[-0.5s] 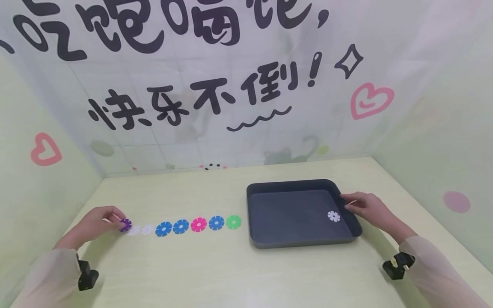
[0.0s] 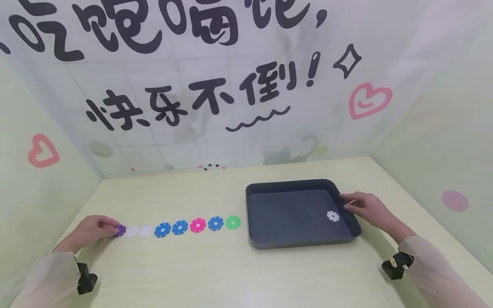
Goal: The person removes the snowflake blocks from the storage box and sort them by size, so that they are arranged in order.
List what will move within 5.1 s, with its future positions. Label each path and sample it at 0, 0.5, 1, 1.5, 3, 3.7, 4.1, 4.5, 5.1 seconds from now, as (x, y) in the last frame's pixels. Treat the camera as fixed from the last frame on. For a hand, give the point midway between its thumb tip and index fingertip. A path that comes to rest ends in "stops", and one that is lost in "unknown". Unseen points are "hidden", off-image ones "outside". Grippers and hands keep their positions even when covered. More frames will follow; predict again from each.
white snowflake block: (333, 216) (333, 216) (333, 216) (333, 216) (334, 216) (332, 216) (317, 206) (239, 189) (114, 220)
left hand: (117, 231) (115, 231) (163, 205) (254, 198) (336, 222) (334, 217) (318, 203) (239, 189) (111, 219)

